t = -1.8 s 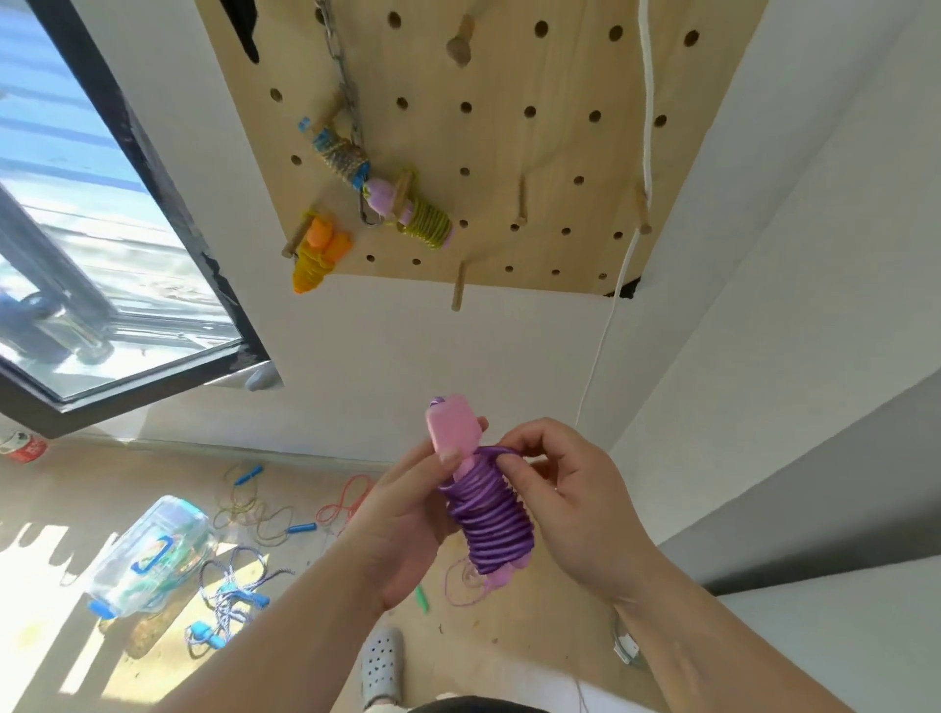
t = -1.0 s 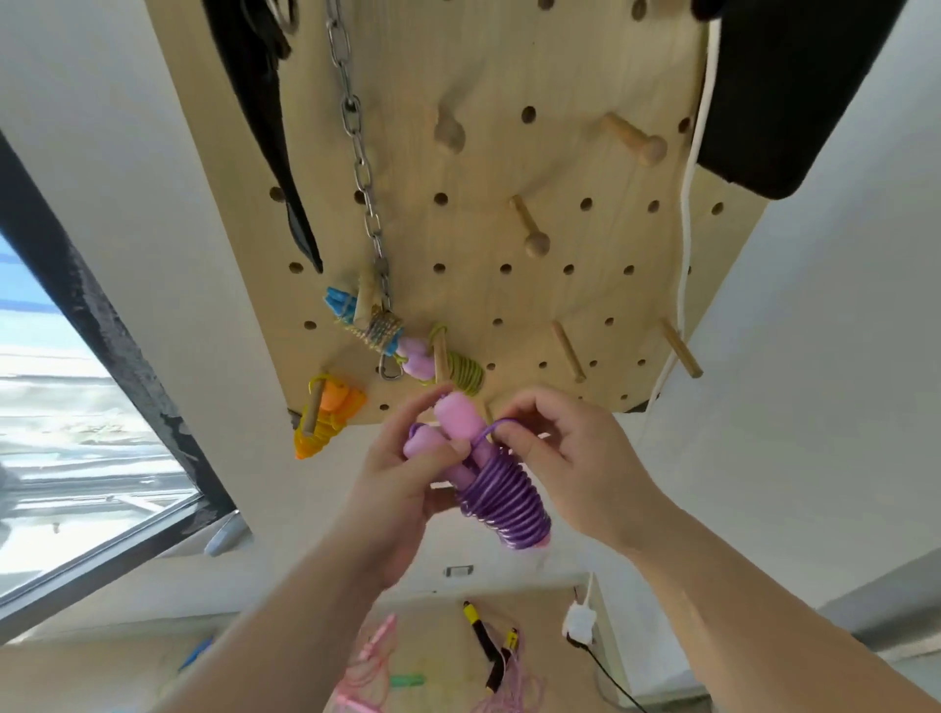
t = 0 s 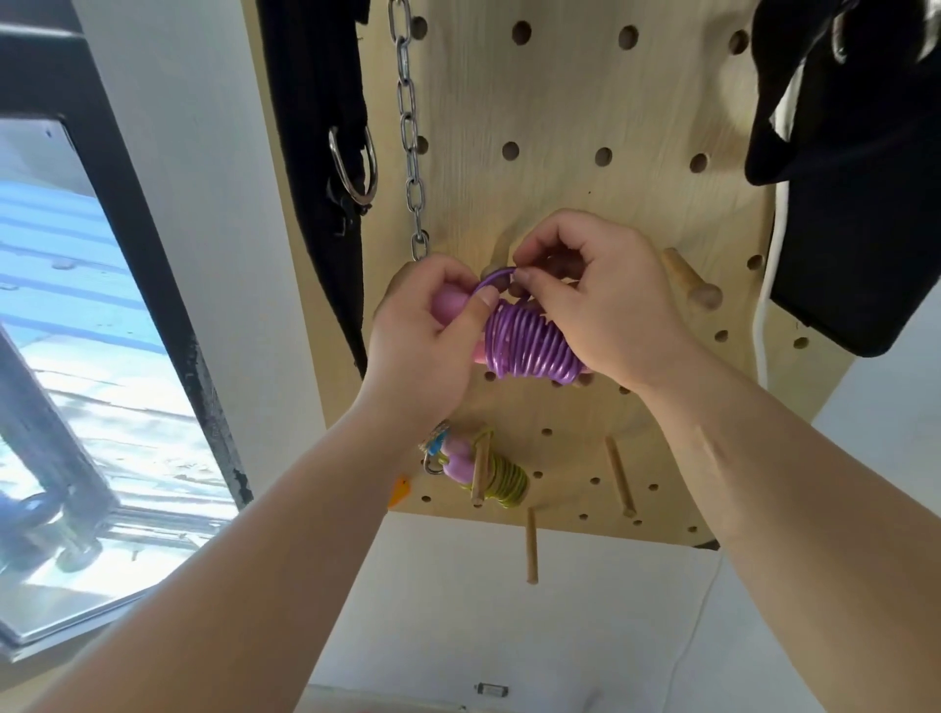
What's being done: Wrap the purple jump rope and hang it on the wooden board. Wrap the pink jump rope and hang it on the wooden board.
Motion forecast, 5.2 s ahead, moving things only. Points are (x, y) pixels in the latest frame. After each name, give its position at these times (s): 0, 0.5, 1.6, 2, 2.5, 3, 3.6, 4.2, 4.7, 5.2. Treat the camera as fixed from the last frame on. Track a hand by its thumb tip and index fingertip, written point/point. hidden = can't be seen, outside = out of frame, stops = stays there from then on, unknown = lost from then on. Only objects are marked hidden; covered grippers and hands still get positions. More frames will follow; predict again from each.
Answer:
purple jump rope with pink handles: (512, 335) (520, 324) (505, 285) (503, 300) (503, 300) hidden hidden hidden hidden hidden
left hand: (490, 287)/(484, 292) (470, 287)/(475, 277) (482, 261)/(471, 244) (449, 334)/(456, 287) (482, 603)/(468, 571) outside outside outside outside outside
right hand: (519, 273)/(518, 265) (501, 255)/(515, 251) (496, 310)/(529, 216) (521, 369)/(516, 296) (610, 637)/(595, 592) outside outside outside outside outside

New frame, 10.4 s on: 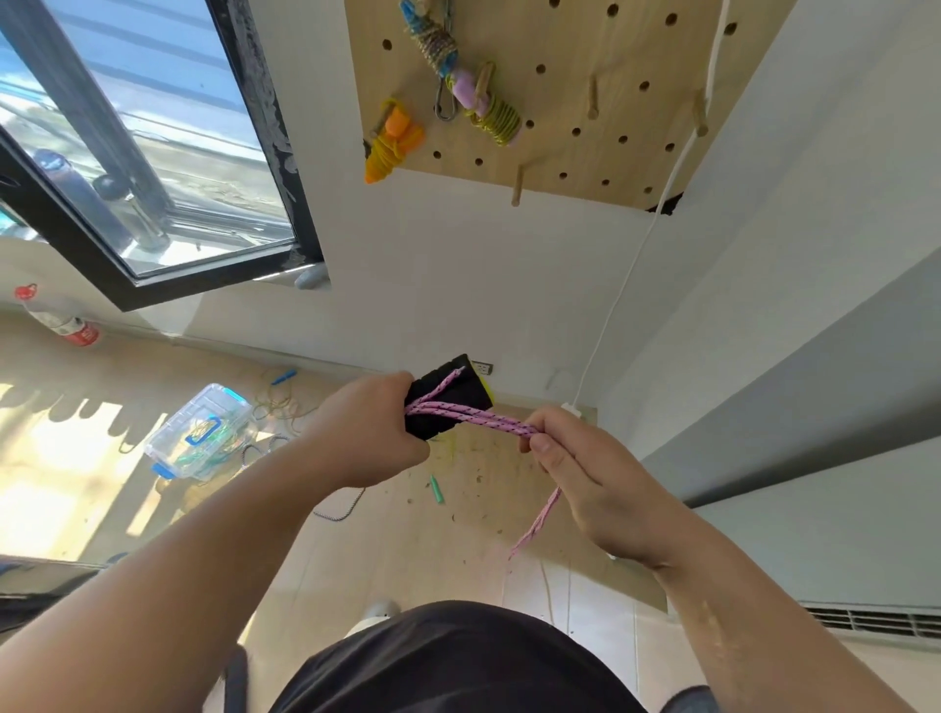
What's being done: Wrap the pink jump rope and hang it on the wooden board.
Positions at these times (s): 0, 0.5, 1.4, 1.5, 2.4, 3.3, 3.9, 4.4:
pink jump rope with black and yellow handles: (429, 407) (469, 483) (467, 400) (494, 410) (493, 422) (510, 452) (498, 417) (540, 494)
left hand: (410, 439)/(407, 419) (435, 511)/(451, 488) (471, 451)/(460, 427) (502, 464)/(497, 433) (460, 448)/(456, 435) (482, 463)/(489, 447) (525, 455)/(493, 416) (601, 521)/(593, 496)
right hand: (532, 432)/(526, 461) (526, 452)/(540, 468) (606, 452)/(588, 474) (616, 454)/(590, 474) (575, 470)/(598, 512) (540, 428)/(570, 463) (602, 455)/(584, 455) (582, 469)/(588, 495)

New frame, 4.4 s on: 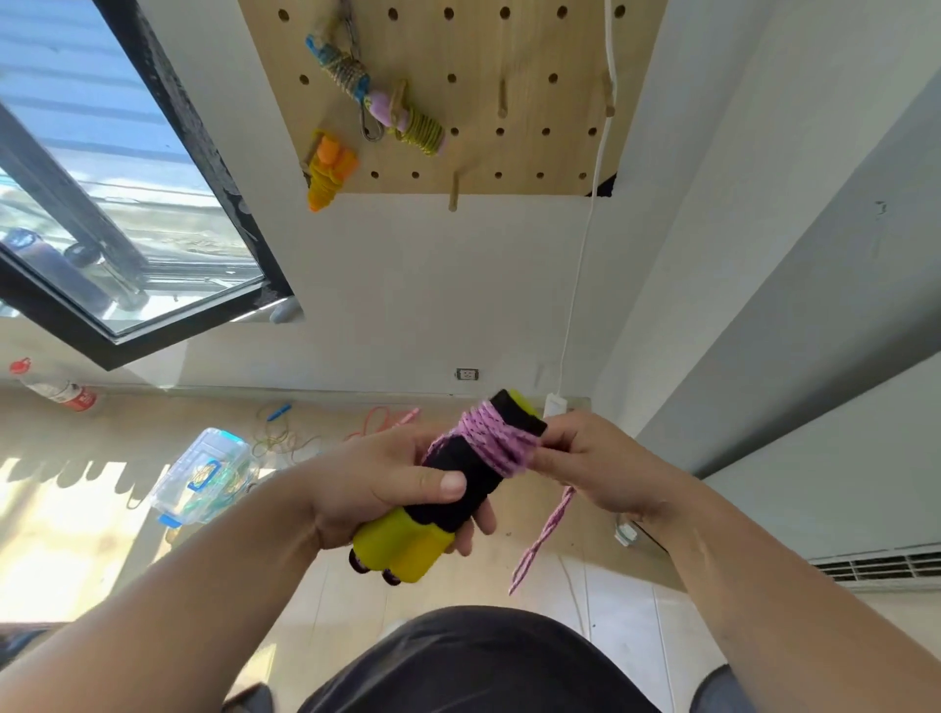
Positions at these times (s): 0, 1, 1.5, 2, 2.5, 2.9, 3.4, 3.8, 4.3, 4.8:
pink jump rope with black and yellow handles: (453, 479) (431, 402) (424, 389) (487, 470) (448, 403) (476, 403) (524, 405) (534, 424) (521, 434) (499, 409)
left hand: (486, 493)/(503, 473) (459, 416)/(423, 398) (452, 399)/(414, 388) (495, 515)/(492, 471) (474, 434)/(438, 416) (503, 408)/(502, 404) (505, 365)/(555, 395) (509, 374)/(565, 428) (508, 389)/(539, 409) (493, 375)/(506, 361)
right hand: (504, 451)/(511, 475) (519, 420)/(491, 407) (520, 433)/(508, 440) (528, 447)/(535, 457) (470, 387)/(467, 409) (500, 381)/(498, 382) (571, 396)/(564, 389) (568, 412)/(584, 389) (532, 395)/(549, 379) (506, 384)/(514, 378)

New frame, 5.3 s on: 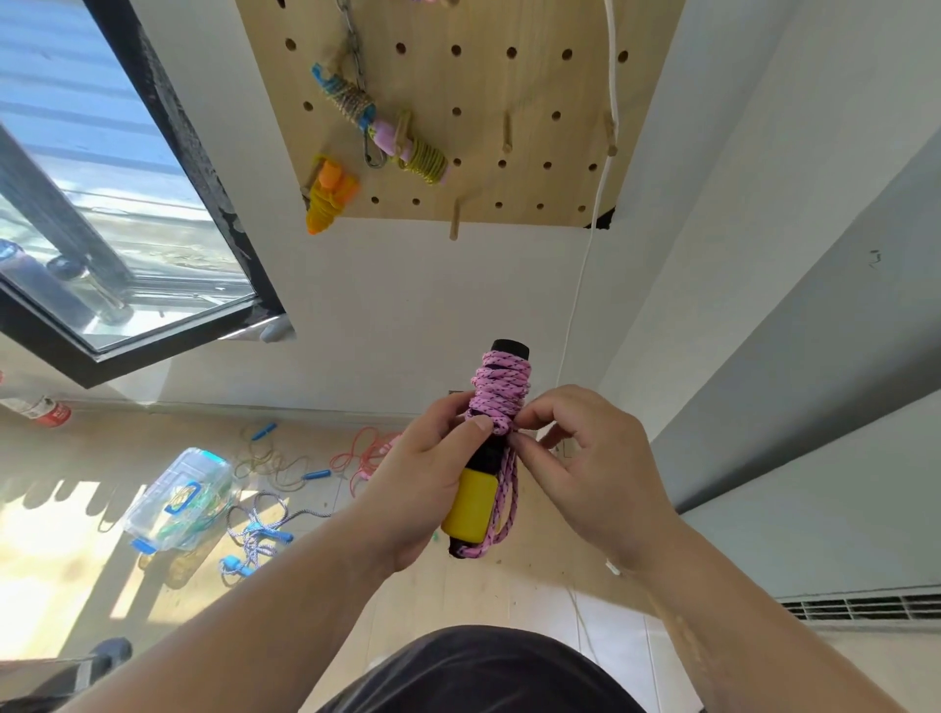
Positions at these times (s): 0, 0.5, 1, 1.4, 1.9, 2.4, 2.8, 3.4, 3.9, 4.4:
pink jump rope with black and yellow handles: (488, 445) (495, 437) (496, 443) (506, 428) (502, 428) (490, 416) (505, 425) (543, 422) (609, 463) (590, 391)
left hand: (485, 413)/(501, 393) (493, 404)/(505, 382) (494, 412)/(502, 384) (498, 397)/(500, 381) (489, 398)/(499, 389) (491, 388)/(493, 383) (496, 422)/(505, 398) (538, 452)/(532, 393) (594, 498)/(614, 421) (581, 422)/(599, 352)
right hand: (514, 431)/(513, 424) (522, 418)/(525, 426) (503, 421)/(526, 415) (518, 416)/(516, 408) (522, 405)/(521, 398) (496, 420)/(505, 406) (516, 426)/(521, 419) (554, 449)/(557, 454) (647, 435)/(663, 456) (610, 341)/(622, 359)

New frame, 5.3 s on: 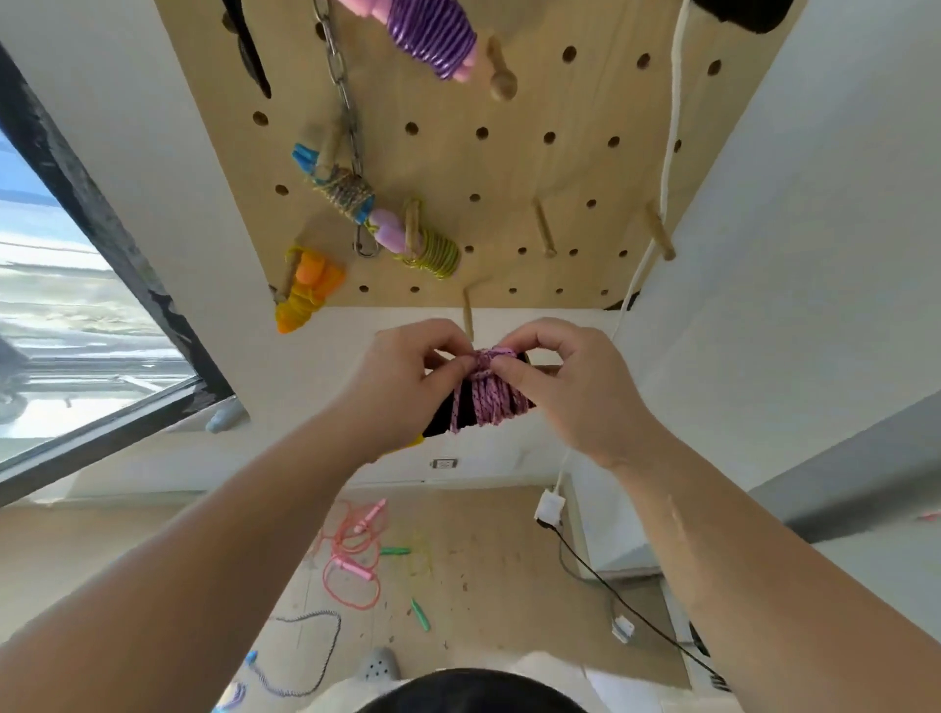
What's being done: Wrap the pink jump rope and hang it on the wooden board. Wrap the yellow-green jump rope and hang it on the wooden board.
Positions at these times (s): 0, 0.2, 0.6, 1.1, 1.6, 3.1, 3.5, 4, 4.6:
pink jump rope with black and yellow handles: (470, 397) (489, 371) (510, 334) (464, 223) (465, 198) (507, 154) (507, 154) hidden hidden
left hand: (464, 358)/(471, 364) (482, 315)/(485, 321) (520, 248)/(527, 251) (481, 118)/(484, 121) (471, 93)/(479, 97) (274, 346)/(257, 334) (196, 530)/(186, 523) (287, 562)/(280, 552) (361, 562)/(358, 548)
right hand: (495, 360)/(495, 359) (509, 308)/(508, 305) (554, 238)/(555, 237) (522, 101)/(524, 96) (519, 79)/(509, 73) (430, 307)/(442, 292) (298, 521)/(310, 514) (353, 556)/(365, 555) (395, 575)/(405, 571)

